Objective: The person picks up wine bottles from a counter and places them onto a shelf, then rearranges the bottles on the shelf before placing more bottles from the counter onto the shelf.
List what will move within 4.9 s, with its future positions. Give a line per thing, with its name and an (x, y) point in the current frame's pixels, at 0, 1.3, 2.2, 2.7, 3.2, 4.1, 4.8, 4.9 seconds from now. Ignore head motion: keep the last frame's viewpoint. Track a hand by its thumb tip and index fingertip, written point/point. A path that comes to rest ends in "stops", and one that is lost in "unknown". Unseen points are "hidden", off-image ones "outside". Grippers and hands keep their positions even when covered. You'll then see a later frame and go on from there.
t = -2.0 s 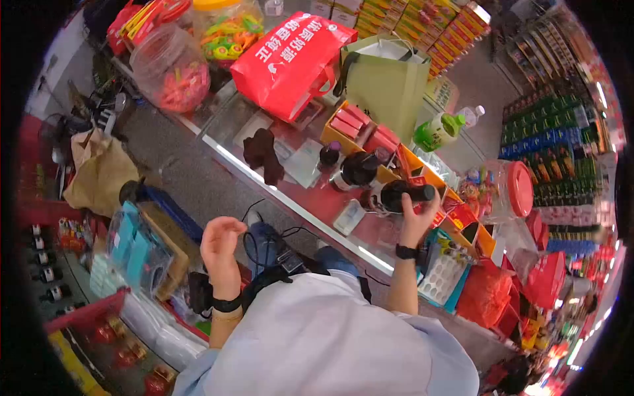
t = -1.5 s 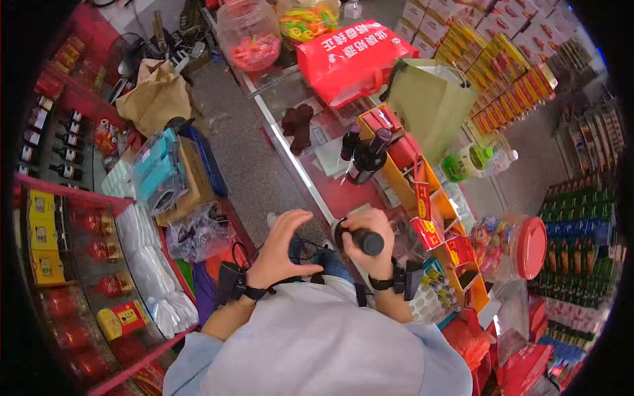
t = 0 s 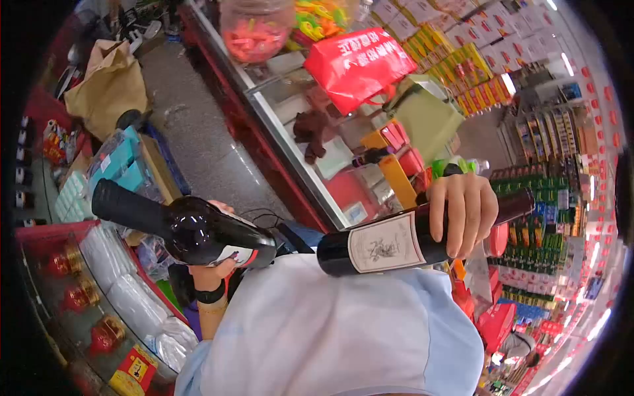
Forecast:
bull-label wine bottle: (198, 232) (44, 113) hidden hidden hidden hidden hidden hidden
white-label wine bottle with maroon cap: (411, 238) (115, 39) (78, 50) (72, 54) (72, 53) (73, 53) hidden hidden
left hand: (235, 258)/(213, 209) (59, 101)/(39, 122) unknown
right hand: (489, 236)/(477, 231) (108, 37)/(111, 29) (77, 42)/(78, 39) stops

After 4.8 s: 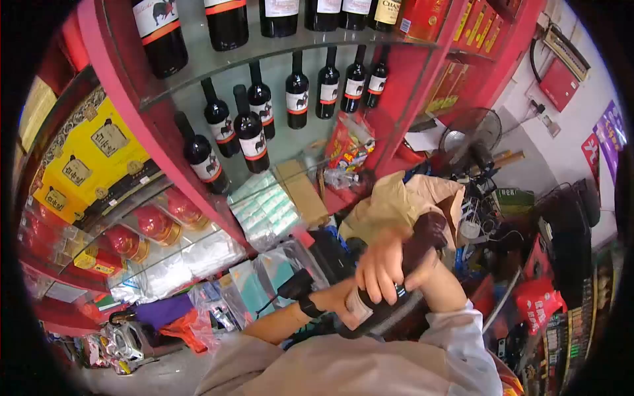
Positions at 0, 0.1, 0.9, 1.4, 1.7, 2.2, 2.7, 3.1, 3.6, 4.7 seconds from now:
white-label wine bottle with maroon cap: (384, 282) (374, 276) (349, 201) (329, 130) (305, 119) (298, 118) stops
left hand: (354, 326)/(379, 290) (356, 320)/(369, 278) (363, 244)/(326, 214) (325, 255)/(303, 226) (312, 287)/(297, 272) (301, 281)/(290, 273) (302, 282)/(292, 273) (306, 283)/(296, 273) (308, 292)/(290, 281) (303, 370)/(292, 353)
right hand: (418, 285)/(404, 281) (402, 269)/(380, 258) (333, 232)/(366, 188) (322, 138)/(337, 106) (299, 122)/(312, 96) (291, 119)/(304, 96) (290, 118)/(303, 94) (290, 118)/(303, 94) (328, 127)/(343, 108) (504, 350)/(512, 336)

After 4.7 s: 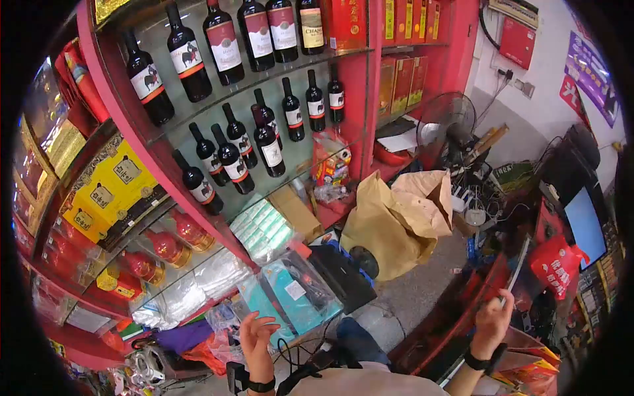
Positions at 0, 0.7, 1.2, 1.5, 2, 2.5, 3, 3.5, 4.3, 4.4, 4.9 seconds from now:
bull-label wine bottle: (315, 102) (315, 102) (315, 102) (315, 102) (315, 102) (314, 103) (318, 107) (328, 111) stops
left hand: (266, 329)/(258, 314) (293, 316)/(287, 298) (310, 233)/(299, 224) (316, 207)/(303, 206) (292, 212)/(284, 215) (273, 230)/(268, 231) (275, 228)/(271, 229) (274, 228)/(267, 231) (263, 238)/(256, 240) (263, 239)/(255, 241) (260, 242)/(251, 243)

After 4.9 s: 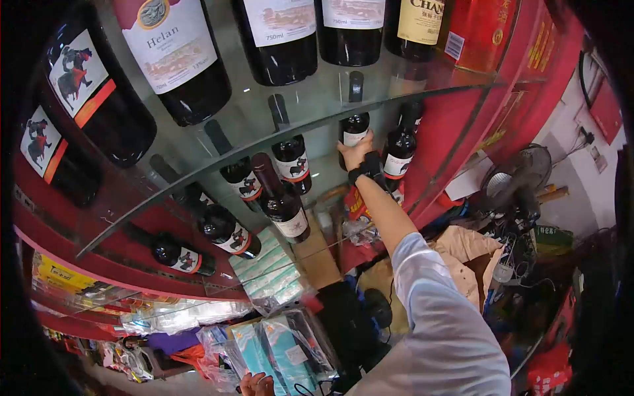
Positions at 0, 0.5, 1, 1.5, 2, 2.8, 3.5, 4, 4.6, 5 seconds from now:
bull-label wine bottle: (290, 156) (290, 156) (290, 156) (290, 156) (290, 156) (290, 156) (290, 156) (293, 155) (304, 148) (305, 148)
right hand: (338, 142)/(368, 128) (342, 143)/(370, 126) (296, 173)/(320, 145) (327, 149)/(356, 135) (343, 145)/(376, 130) (345, 143)/(375, 128) (297, 173)/(320, 143) (285, 173)/(300, 148) (295, 170)/(314, 141) (296, 169)/(317, 138)

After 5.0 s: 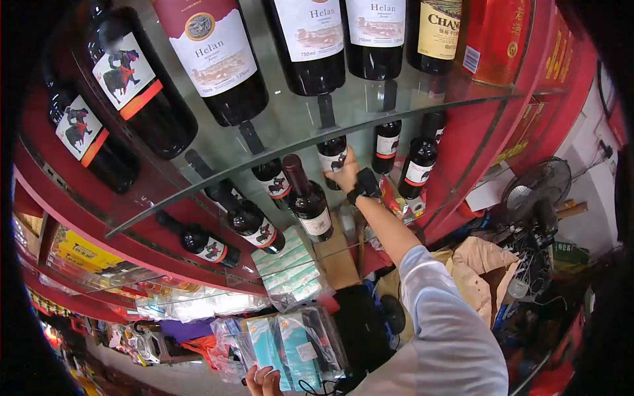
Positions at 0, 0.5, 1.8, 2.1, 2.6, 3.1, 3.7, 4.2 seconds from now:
bull-label wine bottle: (221, 190) (221, 190) (225, 201) (238, 198) (235, 200) (208, 187) (217, 195) (217, 195)
left hand: (266, 379)/(256, 369) (262, 379)/(253, 369) (227, 379)/(225, 370) (224, 379)/(223, 372) (224, 380)/(222, 373) (228, 378)/(225, 370) (260, 355)/(253, 345) (273, 246)/(231, 243)
right hand: (323, 171)/(344, 144) (342, 178)/(362, 159) (184, 160)/(197, 152) (208, 170)/(216, 160) (208, 172)/(211, 162) (182, 206)/(193, 189) (327, 233)/(343, 211) (300, 227)/(323, 200)

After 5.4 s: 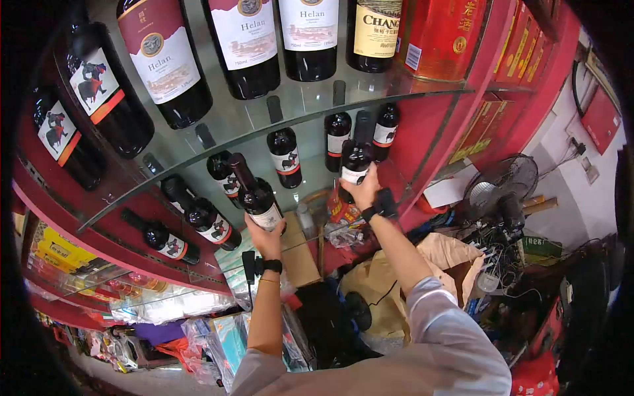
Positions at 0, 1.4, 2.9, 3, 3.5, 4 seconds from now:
bull-label wine bottle: (356, 161) (330, 174) stops
left hand: (282, 221)/(250, 209) (286, 325)/(238, 304) outside outside outside outside
right hand: (342, 180)/(364, 161) (445, 269)/(440, 256) outside outside outside outside

